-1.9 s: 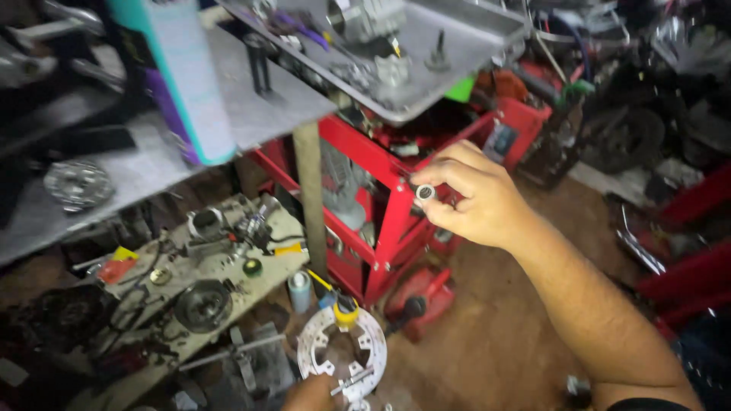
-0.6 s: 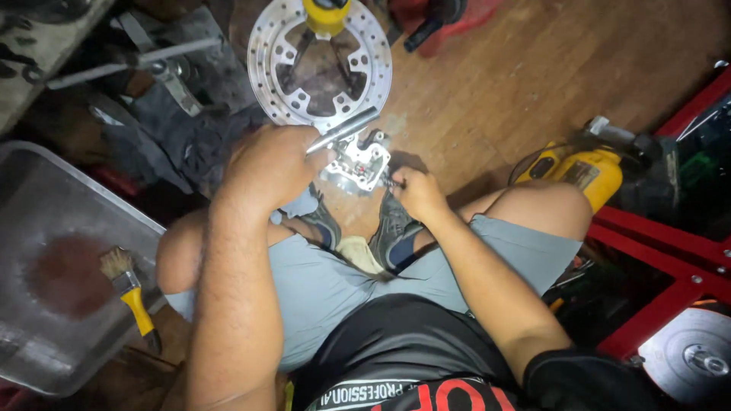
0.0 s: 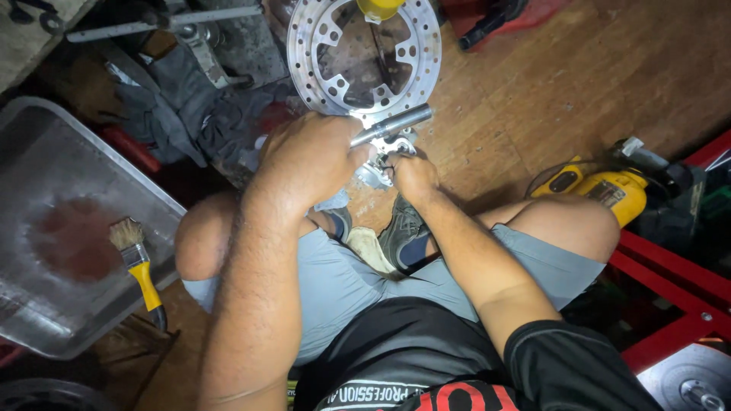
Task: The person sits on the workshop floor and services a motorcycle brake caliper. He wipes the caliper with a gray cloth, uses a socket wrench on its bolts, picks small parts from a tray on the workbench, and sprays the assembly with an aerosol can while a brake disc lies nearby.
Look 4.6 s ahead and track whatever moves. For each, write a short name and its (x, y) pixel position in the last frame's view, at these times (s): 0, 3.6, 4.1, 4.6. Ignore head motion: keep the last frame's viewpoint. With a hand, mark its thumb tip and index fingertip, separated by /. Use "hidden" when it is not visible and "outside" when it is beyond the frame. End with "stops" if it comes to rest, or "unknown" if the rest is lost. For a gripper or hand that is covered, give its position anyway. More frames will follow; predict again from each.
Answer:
gray cloth: (331, 201) hidden hidden (455, 83)

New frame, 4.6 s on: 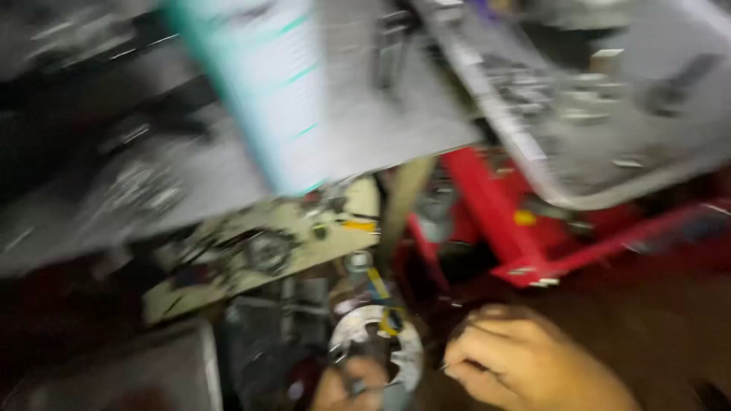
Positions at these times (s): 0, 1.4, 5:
gray cloth: (394, 398) outside hidden
left hand: (381, 397)/(387, 376) outside unknown
right hand: (450, 364)/(462, 367) (60, 203)/(70, 194) outside

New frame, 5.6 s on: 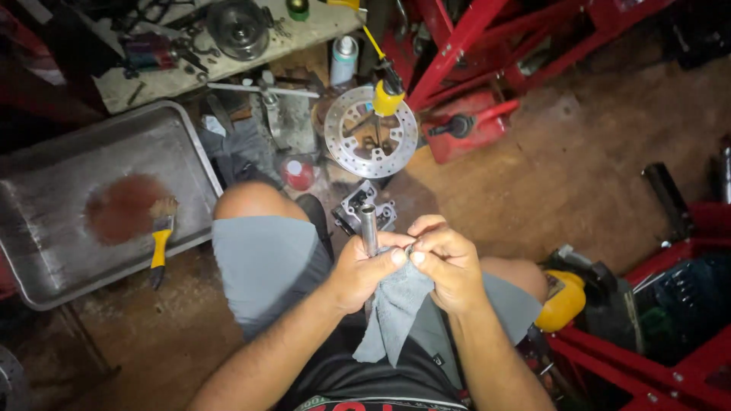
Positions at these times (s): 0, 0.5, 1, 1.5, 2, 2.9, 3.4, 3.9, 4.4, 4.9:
chrome socket wrench with deep socket: (370, 237) (379, 240) (386, 241) (387, 247) (394, 235) (310, 137) (319, 144) (365, 205) (406, 215) (438, 219)
gray cloth: (395, 306) (402, 303) (402, 305) (401, 309) (391, 283) (352, 167) (357, 178) (394, 216) (414, 229) (420, 249)
tiny metal spring retainer: (409, 248) (419, 251) (423, 254) (423, 261) hidden hidden hidden hidden hidden hidden
left hand: (409, 253)/(413, 236) (420, 260)/(423, 245) (421, 262)/(425, 248) (421, 267)/(424, 253) (404, 250)/(407, 241) (338, 137)/(341, 131) (347, 149)/(349, 145) (370, 185)/(374, 190) (404, 209)/(411, 201) (402, 201)/(406, 195)
right hand: (413, 254)/(420, 250) (422, 253)/(429, 249) (431, 250)/(428, 250) (426, 264)/(433, 260) (415, 245)/(417, 241) (381, 222)/(383, 225) (384, 221)/(384, 225) (392, 207)/(388, 212) (407, 249)/(414, 234) (430, 278)/(434, 260)

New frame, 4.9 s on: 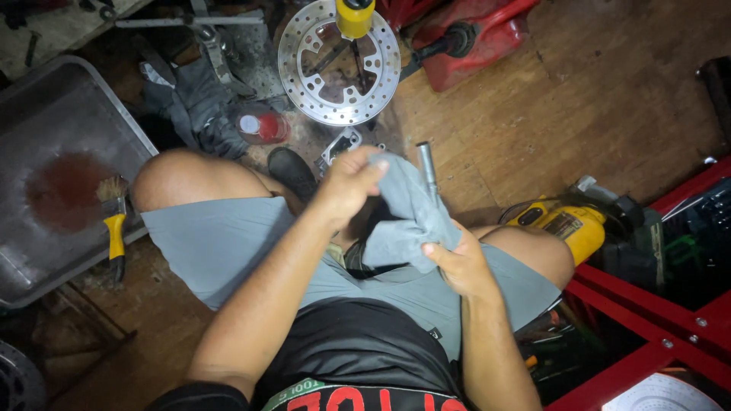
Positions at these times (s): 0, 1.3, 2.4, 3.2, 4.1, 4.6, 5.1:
chrome socket wrench with deep socket: (429, 177) (382, 191) (382, 185) (379, 179) (379, 180) (381, 196) (384, 195)
gray cloth: (408, 217) (380, 210) (379, 199) (382, 194) (380, 201) (382, 189) (380, 183)
left hand: (382, 163)/(387, 154) (362, 182)/(366, 181) (367, 179)/(367, 179) (366, 176)/(366, 172) (368, 186)/(367, 183) (380, 199)/(375, 214) (383, 194)/(384, 213)
right hand: (421, 248)/(427, 225) (400, 207)/(398, 205) (393, 193)/(391, 194) (394, 195)/(388, 196) (392, 192)/(386, 193) (395, 187)/(388, 189) (396, 185)/(387, 186)

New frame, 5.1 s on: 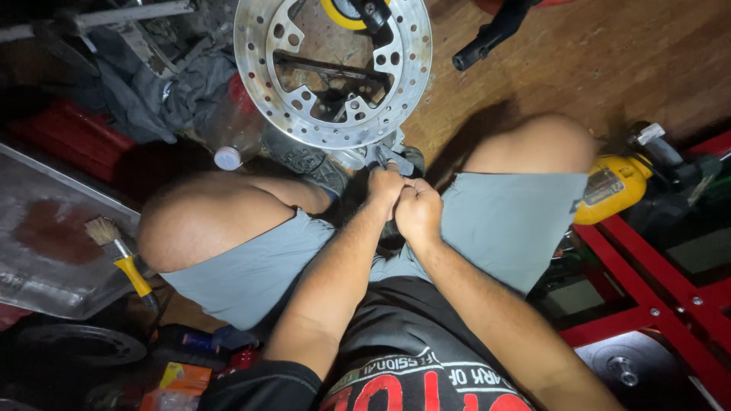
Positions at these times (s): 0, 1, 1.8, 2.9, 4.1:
chrome socket wrench with deep socket: (394, 175) (395, 179) (394, 204) (424, 201) (387, 177)
gray cloth: (388, 159) (392, 168) (387, 216) (402, 204) (386, 187)
left hand: (392, 162)/(393, 175) (385, 157)/(380, 168) (375, 174)/(380, 168) (371, 161)/(369, 159) (369, 160)/(367, 137)
right hand: (408, 187)/(397, 181) (403, 187)/(393, 180) (400, 228)/(407, 213) (439, 232)/(447, 220) (399, 212)/(404, 198)

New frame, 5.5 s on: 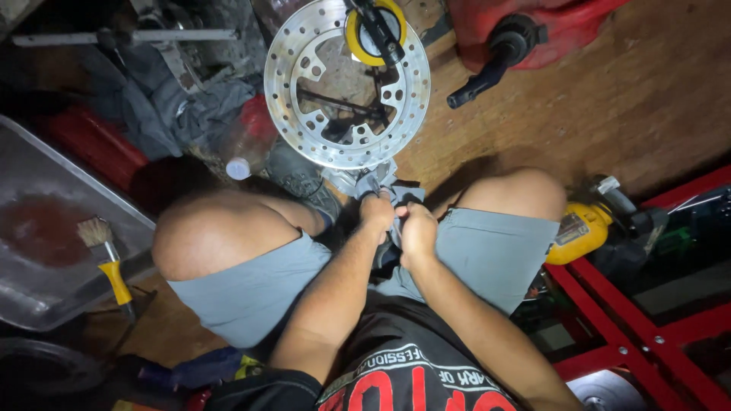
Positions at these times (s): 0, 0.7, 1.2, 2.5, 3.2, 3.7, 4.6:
chrome socket wrench with deep socket: (387, 203) (394, 208) (387, 204) (434, 224) (390, 216) (392, 222) (387, 211)
gray cloth: (383, 194) (382, 188) (382, 214) (397, 229) (384, 191) stops
left hand: (383, 188)/(384, 200) (386, 190)/(387, 204) (389, 196)/(384, 207) (374, 186)/(374, 181) (371, 186)/(370, 174) (358, 187)/(358, 179) (357, 177)/(358, 177)
right hand: (408, 202)/(395, 209) (407, 210)/(397, 215) (394, 227)/(396, 213) (436, 251)/(439, 248) (403, 239)/(401, 230) (409, 243)/(407, 235) (404, 233)/(401, 225)

